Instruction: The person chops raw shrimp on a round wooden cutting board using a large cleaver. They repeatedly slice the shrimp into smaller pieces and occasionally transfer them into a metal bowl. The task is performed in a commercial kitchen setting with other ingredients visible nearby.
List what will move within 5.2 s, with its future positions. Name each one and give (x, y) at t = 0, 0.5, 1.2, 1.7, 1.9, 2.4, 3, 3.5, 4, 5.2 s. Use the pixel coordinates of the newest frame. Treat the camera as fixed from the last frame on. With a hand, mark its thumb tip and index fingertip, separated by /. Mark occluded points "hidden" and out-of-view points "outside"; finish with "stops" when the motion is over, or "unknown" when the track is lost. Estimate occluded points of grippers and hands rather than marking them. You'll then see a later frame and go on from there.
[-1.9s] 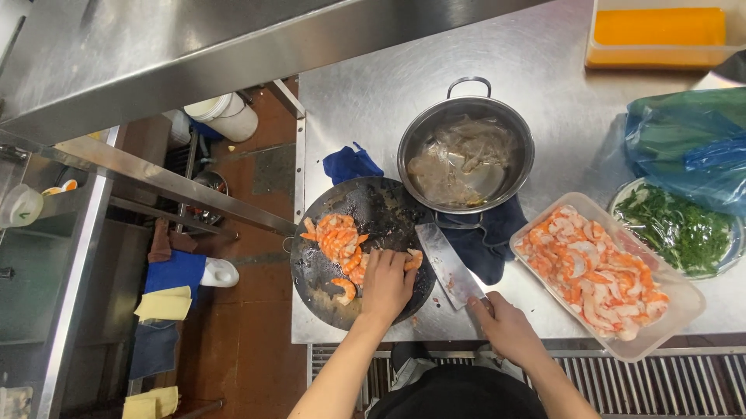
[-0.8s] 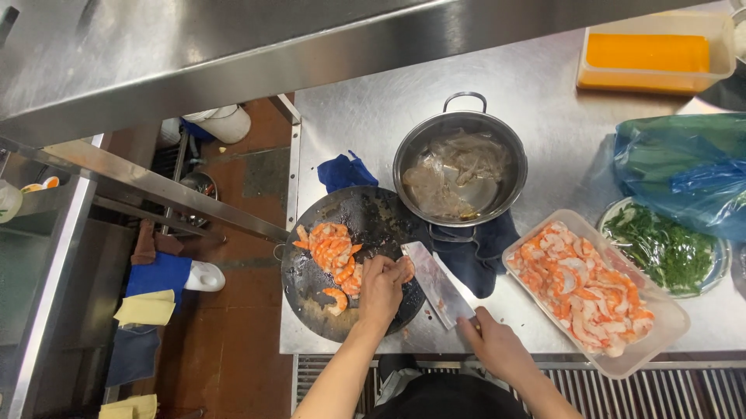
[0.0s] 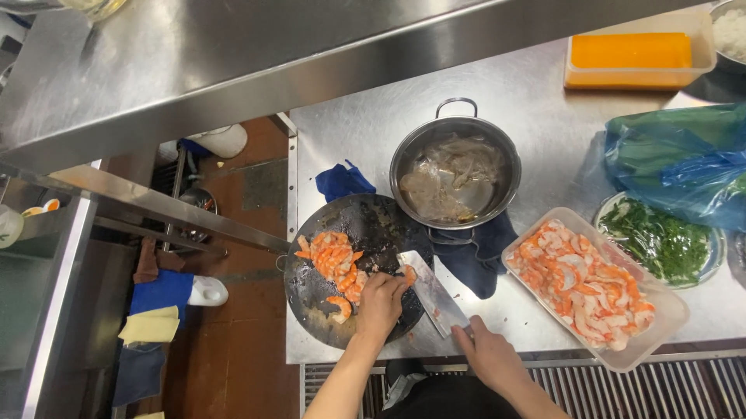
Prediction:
steel cleaver: (437, 299) (427, 303) (468, 309) (479, 294) (484, 299) (459, 293) (428, 290) (435, 287) (439, 289) (429, 293)
orange peeled shrimp: (342, 307) (342, 307) (342, 307) (342, 307) (342, 307) (342, 307) (341, 308) (386, 280) (407, 274) (404, 273)
left hand: (404, 284)/(404, 277) (398, 288)/(399, 282) (374, 282)/(392, 247) (397, 277)/(405, 279) (402, 282)/(406, 281) (546, 257)/(531, 228) (346, 317)/(335, 309) (394, 289)/(384, 289) (403, 278)/(403, 267) (402, 279)/(405, 270)
right hand: (455, 330)/(468, 338) (445, 333)/(460, 342) (498, 339)/(505, 351) (501, 329)/(518, 350) (507, 333)/(521, 356) (482, 330)/(503, 346) (453, 321)/(468, 338) (457, 318)/(476, 336) (458, 316)/(469, 338) (447, 322)/(461, 335)

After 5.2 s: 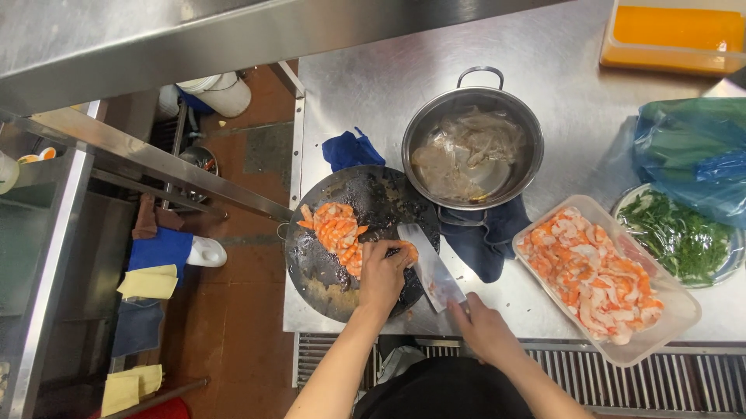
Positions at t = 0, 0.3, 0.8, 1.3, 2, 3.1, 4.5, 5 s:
steel cleaver: (434, 274) (417, 256) (468, 283) (478, 280) (483, 274) (433, 273) stops
orange peeled shrimp: hidden hidden hidden hidden hidden hidden (367, 226) (396, 258)
left hand: (407, 258)/(410, 249) (401, 255)/(403, 244) (385, 255)/(400, 243) (408, 258)/(406, 254) (596, 274)/(588, 270) (335, 246)/(318, 234) (361, 236)/(363, 234) (379, 264)/(386, 259)
right hand: (450, 305)/(463, 318) (433, 285)/(446, 294) (495, 314)/(513, 334) (498, 316)/(515, 333) (507, 319)/(509, 316) (453, 305)/(469, 322) (450, 300)/(462, 306) (447, 305)/(458, 325)

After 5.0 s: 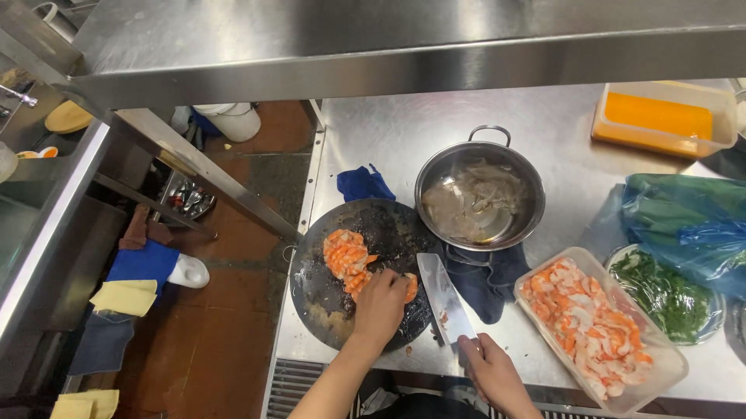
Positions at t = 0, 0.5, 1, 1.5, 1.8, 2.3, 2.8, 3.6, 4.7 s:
steel cleaver: (445, 301) (445, 306) (437, 298) (423, 279) (437, 312) (422, 301) (419, 306) (437, 339) (474, 332)
left hand: (393, 291)/(400, 286) (394, 295)/(408, 295) (395, 294)/(403, 300) (396, 301)/(397, 293) (403, 300)/(402, 294) (399, 296)/(398, 286) (386, 301)/(391, 301) (384, 293)/(400, 271) (463, 273)/(466, 262)
right hand: (460, 337)/(470, 358) (461, 336)/(469, 360) (453, 330)/(465, 347) (437, 308)/(451, 325) (452, 347)/(466, 363) (437, 331)/(449, 347) (435, 333)/(449, 350) (460, 360)/(474, 373) (491, 362)/(511, 384)

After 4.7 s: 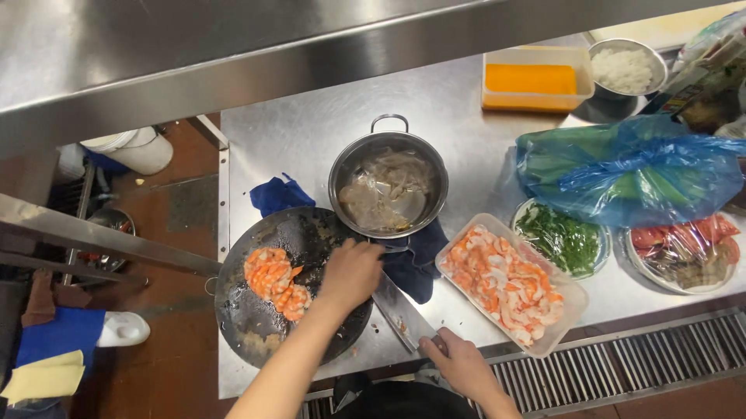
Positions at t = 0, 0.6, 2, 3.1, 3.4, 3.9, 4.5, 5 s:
steel cleaver: (402, 317) (406, 319) (375, 310) (374, 300) (370, 298) (369, 308) (362, 302) (360, 305)
orange peeled shrimp: hidden hidden hidden (343, 291) (342, 290) (341, 290) (340, 291) (330, 280)
left hand: (379, 264)/(381, 251) (418, 284)/(412, 283) (281, 303)/(274, 309) (337, 296)/(343, 290) (328, 300)/(341, 295) (338, 296)/(337, 293) (330, 303)/(339, 292) (329, 303)/(327, 276)
right hand: (422, 341)/(443, 357) (418, 338)/(435, 353) (400, 337)/(422, 350) (392, 324)/(403, 345) (390, 325)/(404, 342) (386, 338)/(399, 354) (380, 330)/(397, 345) (379, 335)/(399, 345)

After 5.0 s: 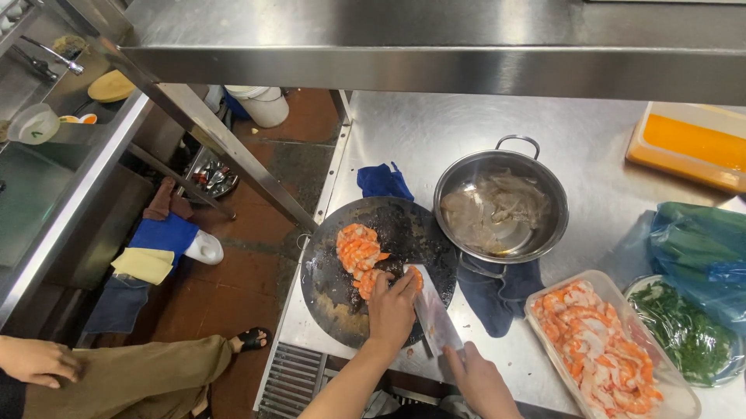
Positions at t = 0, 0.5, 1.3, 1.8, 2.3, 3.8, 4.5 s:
steel cleaver: (435, 313) (455, 319) (460, 312) (456, 311) (451, 311) (469, 311) (462, 311)
orange peeled shrimp: (415, 278) (392, 260) (491, 287) (575, 310) hidden hidden hidden
orange peeled shrimp: hidden hidden hidden hidden (370, 264) (433, 284) (431, 284)
left hand: (405, 299)/(414, 273) (387, 264)/(393, 267) (425, 331)/(420, 316) (577, 338)/(574, 302) (383, 272)/(378, 256) (433, 291)/(437, 273) (433, 294)/(434, 277)
right hand: (446, 350)/(461, 367) (473, 358)/(496, 379) (475, 344)/(499, 364) unknown

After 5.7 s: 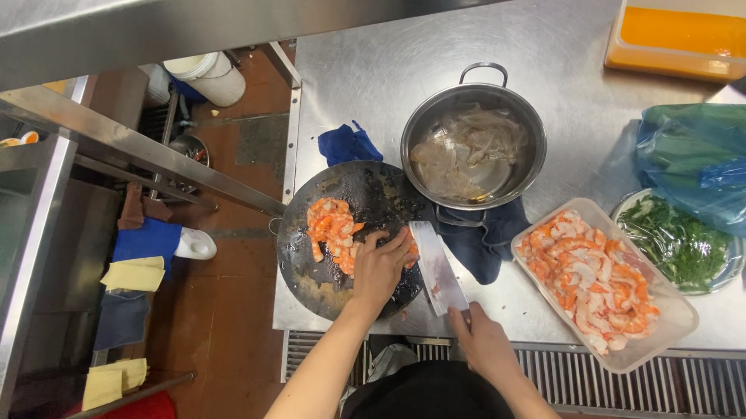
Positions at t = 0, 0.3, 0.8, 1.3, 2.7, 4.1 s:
steel cleaver: (439, 272) (426, 248) (420, 250) (464, 285) (477, 297) (440, 274)
orange peeled shrimp: (410, 250) (410, 250) (409, 248) (408, 248) (450, 249) hidden
left hand: (413, 256)/(411, 235) (415, 257)/(411, 238) (407, 252)/(408, 234) (398, 241)/(383, 226) (465, 256)/(448, 254) (350, 258)/(345, 256)
right hand: (451, 307)/(463, 321) (433, 284)/(443, 297) (427, 291)/(437, 303) (488, 319)/(505, 341) (494, 324)/(513, 345) (462, 305)/(482, 325)

